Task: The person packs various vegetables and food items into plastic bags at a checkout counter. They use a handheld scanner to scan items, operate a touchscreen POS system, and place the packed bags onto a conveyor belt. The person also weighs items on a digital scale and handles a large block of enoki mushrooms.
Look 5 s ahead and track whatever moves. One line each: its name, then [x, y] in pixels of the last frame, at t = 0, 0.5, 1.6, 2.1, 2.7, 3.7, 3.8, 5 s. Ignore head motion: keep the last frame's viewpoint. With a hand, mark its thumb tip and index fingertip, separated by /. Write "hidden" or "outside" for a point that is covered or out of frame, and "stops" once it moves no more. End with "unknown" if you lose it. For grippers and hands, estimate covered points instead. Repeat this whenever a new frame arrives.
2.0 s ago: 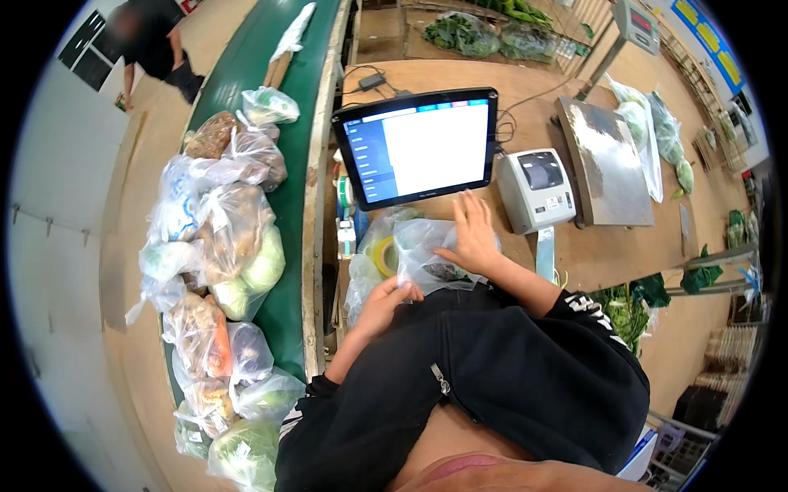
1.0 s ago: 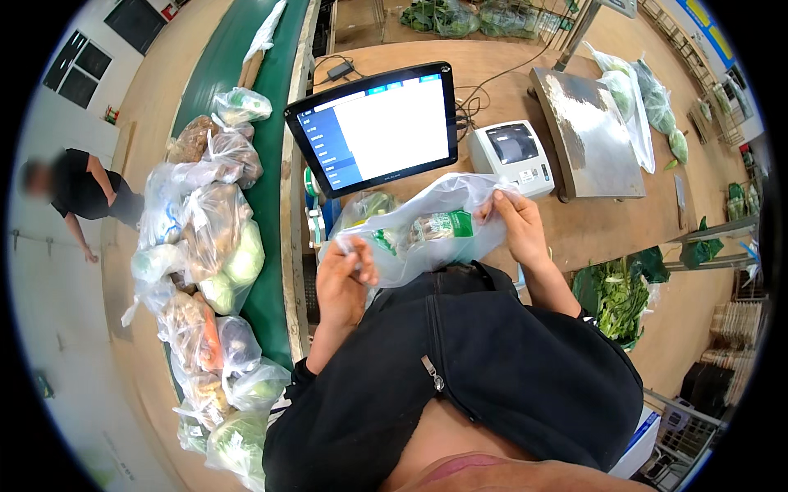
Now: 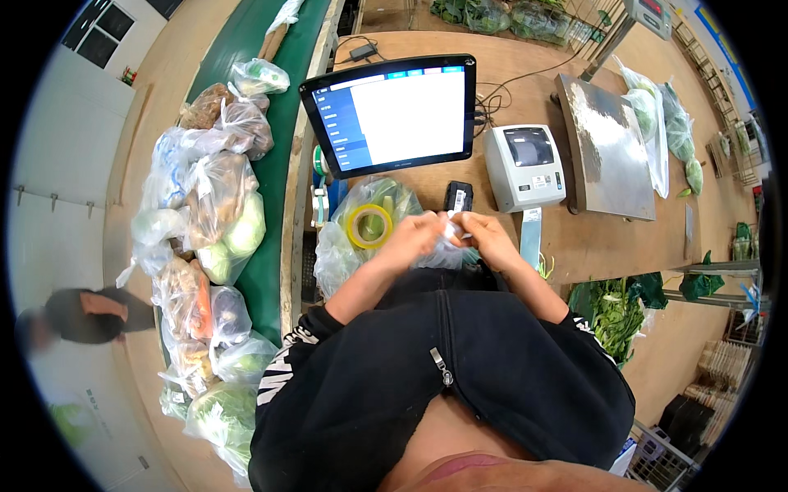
clear plastic bag with green mushroom packet: [448, 248] [454, 236] [455, 235] [453, 238] [449, 240] [195, 131] [202, 121] [243, 42]
left hand: [441, 218]/[442, 236] [440, 233]/[437, 210] [447, 253]/[440, 211] [442, 252]/[436, 207] [439, 249]/[438, 231] [164, 124]/[169, 121] [169, 119]/[175, 117] [327, 264]/[330, 261]
right hand: [467, 209]/[450, 226] [541, 213]/[545, 212] [531, 204]/[529, 201] [527, 207]/[526, 208] [517, 208]/[515, 211] [424, 239]/[436, 241] [431, 234]/[442, 236] [443, 98]/[437, 79]

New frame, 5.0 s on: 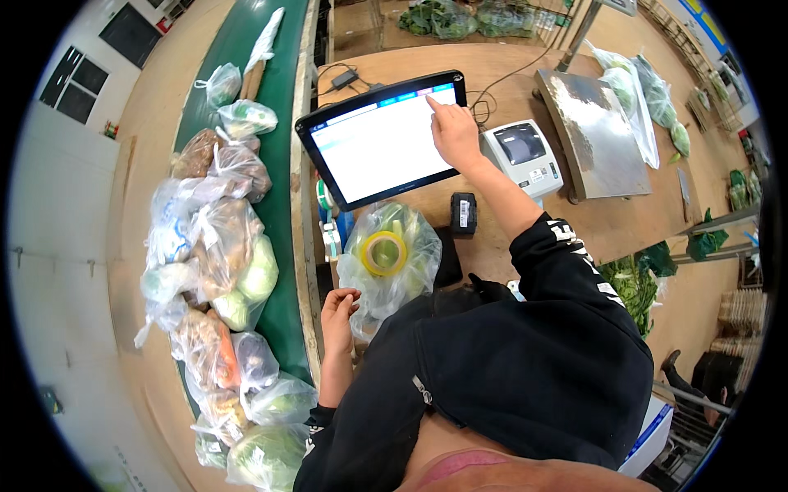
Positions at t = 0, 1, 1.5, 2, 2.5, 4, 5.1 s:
translucent plastic bag: hidden hidden hidden hidden hidden [492, 327] [552, 401]
left hand: [349, 296]/[352, 293] [373, 319]/[377, 314] [373, 315]/[377, 310] [423, 287]/[426, 282] [420, 313]/[421, 308] [485, 351]/[488, 343] [552, 387]/[547, 386]
right hand: [437, 117]/[429, 99] [406, 196]/[385, 176] [432, 219]/[423, 206] [411, 193]/[393, 166] [482, 299]/[484, 291] [494, 353]/[501, 350] [559, 419]/[560, 427]

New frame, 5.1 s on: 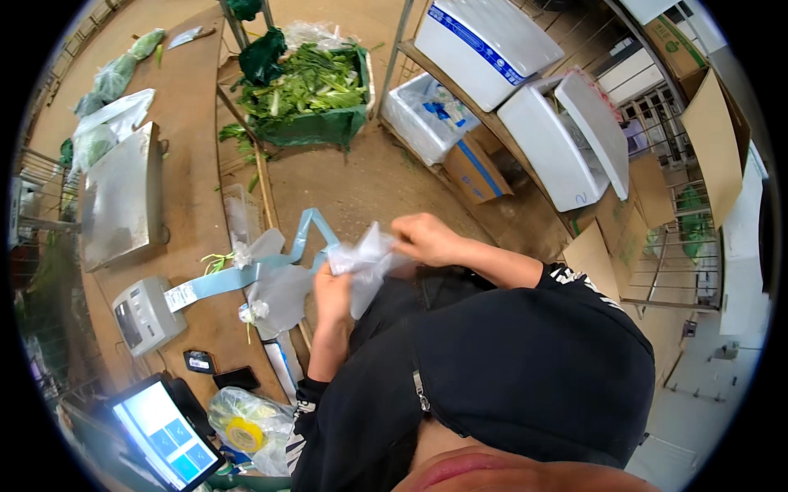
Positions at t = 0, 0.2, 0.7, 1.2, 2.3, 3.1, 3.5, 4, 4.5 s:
translucent plastic bag: [366, 262] [365, 234] [377, 178] [390, 218] [347, 210] [362, 280] [372, 241] [366, 167] [355, 213]
blue and white mushroom packet: hidden hidden [416, 88] [440, 112] [335, 173] [358, 243] [370, 213] [360, 126] [299, 179]
blue and white mushroom packet: hidden hidden hidden hidden hidden [443, 121] [454, 129] [423, 112] [358, 189]
left hand: [348, 262]/[343, 272] [298, 246]/[298, 251] [344, 221]/[334, 208] [392, 243]/[381, 233] [337, 273]/[332, 264] [364, 305]/[376, 306] [352, 259]/[365, 262] [356, 187]/[357, 198] [375, 240]/[372, 234]
right hand: [395, 244]/[412, 235] [443, 201]/[449, 195] [410, 150]/[403, 142] [434, 121]/[444, 118] [352, 160]/[356, 167] [461, 132]/[463, 136] [444, 141]/[448, 147] [423, 125]/[432, 107] [358, 193]/[362, 190]

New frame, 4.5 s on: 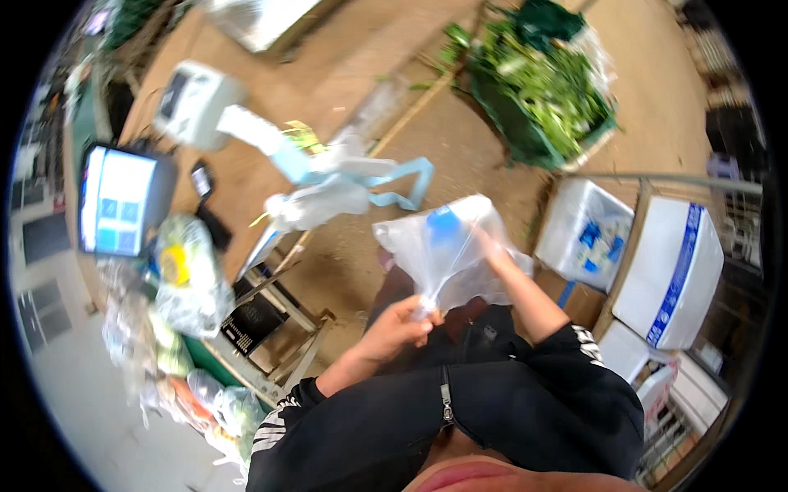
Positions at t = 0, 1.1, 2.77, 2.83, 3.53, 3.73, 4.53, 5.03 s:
translucent plastic bag: [446, 252] [112, 262] [140, 223] [140, 224] [124, 276] [110, 318] [105, 281] [95, 280]
left hand: [426, 321]/[432, 308] [185, 295]/[198, 293] [182, 245]/[174, 236] [188, 236]/[174, 227] [139, 256]/[145, 246] [124, 303]/[127, 290] [118, 297]/[124, 294] [156, 304]/[157, 295]
right hand: [470, 228]/[475, 224] [186, 299]/[181, 285] [252, 115]/[248, 112] [251, 115]/[246, 113] [196, 186]/[196, 171] [141, 295]/[127, 276] [332, 246]/[349, 226] [320, 205]/[326, 201]

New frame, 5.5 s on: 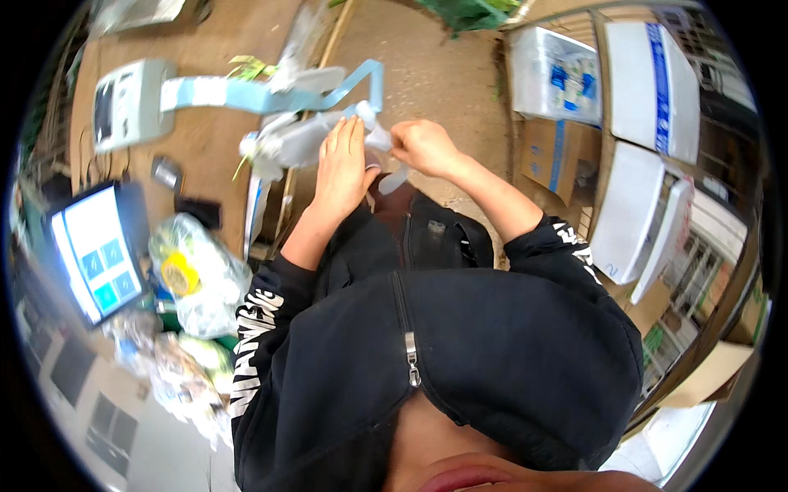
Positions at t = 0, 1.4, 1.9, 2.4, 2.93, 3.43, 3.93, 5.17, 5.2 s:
translucent plastic bag: [369, 138] [442, 78] [460, 75] [460, 69] [464, 62] [455, 52] [369, 160] [183, 198] [180, 194]
pair of blue and white mushroom packets: [571, 89] [569, 84] [565, 95] [549, 88] [563, 86] [514, 71] [417, 91] [140, 228] [137, 230]
left hand: [373, 164]/[364, 138] [424, 106]/[424, 95] [452, 79]/[450, 84] [443, 70]/[444, 77] [449, 65]/[450, 67] [492, 82]/[491, 82] [374, 216]/[393, 211] [145, 313]/[166, 317] [144, 308]/[165, 312]
right hand: [394, 151]/[401, 144] [563, 91]/[576, 100] [561, 105]/[578, 105] [538, 93]/[563, 97] [563, 92]/[567, 96] [516, 86]/[501, 69] [423, 79]/[406, 82] [201, 110]/[199, 99] [197, 100]/[195, 88]

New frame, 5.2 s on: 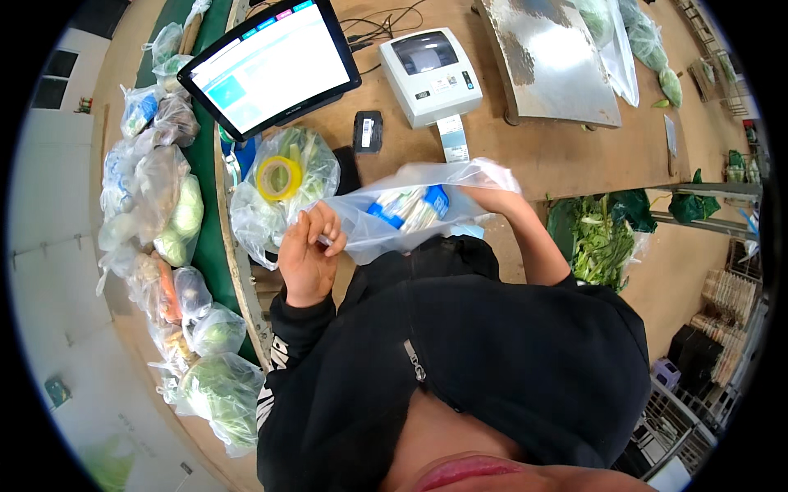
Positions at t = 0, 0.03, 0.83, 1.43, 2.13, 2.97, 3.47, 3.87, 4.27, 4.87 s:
translucent plastic bag: [409, 209] [413, 207] [366, 165] [368, 167] [378, 152] [392, 174] [219, 144] [149, 141] [127, 129] [193, 122]
white printed label: [449, 125] [449, 125] [449, 125] [449, 125] [445, 132] [458, 147] hidden hidden hidden hidden
left hand: [299, 209]/[311, 239] [303, 206]/[314, 235] [378, 165]/[381, 193] [354, 135]/[356, 151] [344, 161]/[338, 143] [394, 166]/[390, 162] [233, 155]/[245, 145] [118, 152]/[119, 149] [131, 161]/[136, 159] [278, 222]/[283, 216]
right hand: [458, 176]/[461, 164] [467, 172]/[472, 160] [386, 187]/[387, 186] [429, 153]/[413, 160] [473, 111]/[460, 120] [455, 145]/[457, 141] [343, 186]/[323, 155] [384, 173]/[380, 166] [453, 245]/[462, 245] [431, 251]/[435, 252]

